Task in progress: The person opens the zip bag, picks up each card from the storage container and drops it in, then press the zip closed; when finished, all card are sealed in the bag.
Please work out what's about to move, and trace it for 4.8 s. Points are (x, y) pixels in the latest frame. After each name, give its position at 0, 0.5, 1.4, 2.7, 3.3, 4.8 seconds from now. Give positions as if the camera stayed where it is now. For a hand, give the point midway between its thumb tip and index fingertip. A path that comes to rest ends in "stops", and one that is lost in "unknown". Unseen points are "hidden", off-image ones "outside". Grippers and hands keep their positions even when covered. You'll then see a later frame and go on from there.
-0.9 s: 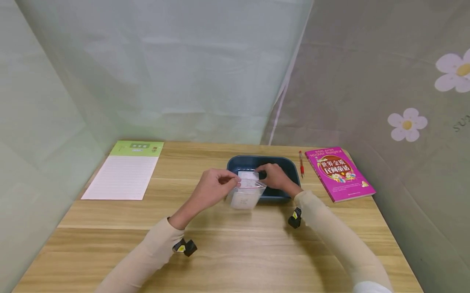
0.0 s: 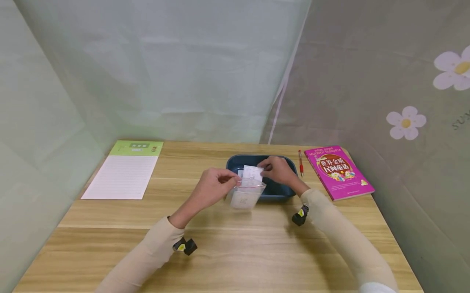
white card with drawing: (253, 177) (256, 174) (260, 163) (256, 169) (254, 172) (249, 186)
right hand: (251, 171) (256, 166) (263, 154) (264, 159) (263, 162) (255, 173)

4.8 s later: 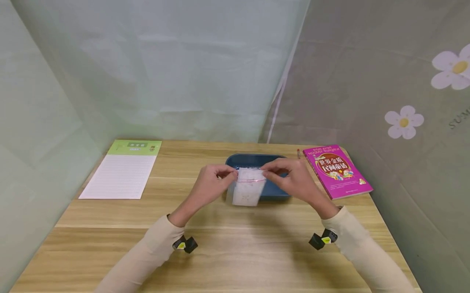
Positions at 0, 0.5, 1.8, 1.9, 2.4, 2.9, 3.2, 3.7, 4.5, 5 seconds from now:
white card with drawing: (247, 176) (247, 176) (247, 176) (247, 176) (247, 176) (247, 176) (247, 176) (247, 177) (252, 176) (255, 169)
right hand: (255, 172) (253, 178) (254, 167) (253, 168) (248, 170) (248, 174) (249, 175) (248, 176) (250, 169) (256, 162)

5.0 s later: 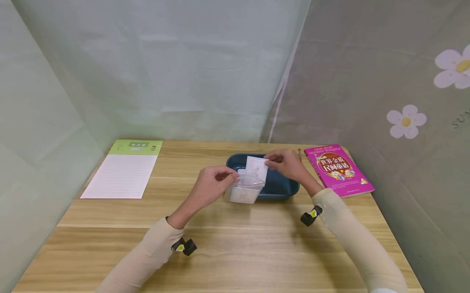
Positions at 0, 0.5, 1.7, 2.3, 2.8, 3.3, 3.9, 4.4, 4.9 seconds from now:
white card with drawing: (256, 169) (259, 163) (259, 156) (254, 163) (253, 169) (251, 172) (248, 184) (248, 187) (246, 189)
right hand: (257, 162) (262, 153) (268, 147) (263, 154) (262, 160) (258, 163) (254, 170) (254, 175) (253, 175)

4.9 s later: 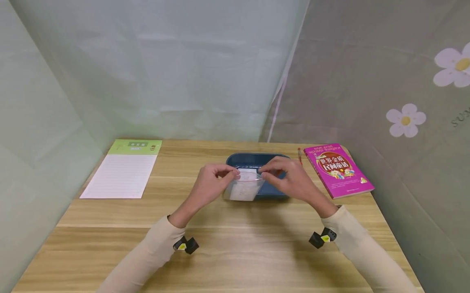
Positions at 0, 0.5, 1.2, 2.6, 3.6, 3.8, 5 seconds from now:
white card with drawing: (247, 176) (247, 176) (247, 176) (247, 175) (251, 175) (253, 173) (257, 159)
right hand: (253, 174) (251, 167) (247, 169) (247, 174) (250, 167) (252, 165) (262, 149)

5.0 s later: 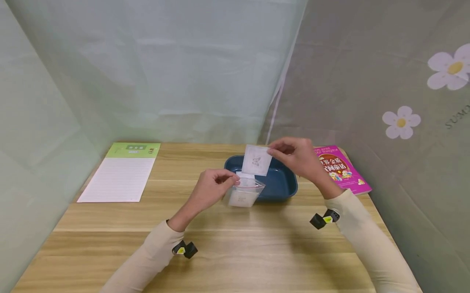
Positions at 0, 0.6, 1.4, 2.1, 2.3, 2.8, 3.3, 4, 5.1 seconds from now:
white card with drawing: (257, 160) (256, 160) (252, 168) (251, 171) (251, 173) (249, 182) (247, 186) (245, 189) hidden
right hand: (261, 151) (264, 152) (260, 160) (259, 162) (259, 163) (253, 169) (251, 175) (250, 178) (248, 168)

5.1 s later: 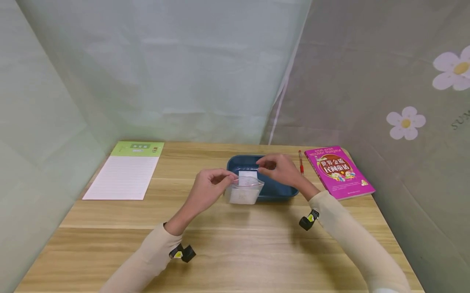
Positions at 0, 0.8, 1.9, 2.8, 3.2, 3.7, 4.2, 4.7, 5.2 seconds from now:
white card with drawing: (248, 178) (248, 178) (250, 177) (253, 174) (256, 170) (258, 162) (259, 157) (257, 155) (254, 161)
right hand: (250, 168) (247, 173) (248, 173) (253, 167) (257, 162) (261, 153) (265, 149) (267, 148) (264, 152)

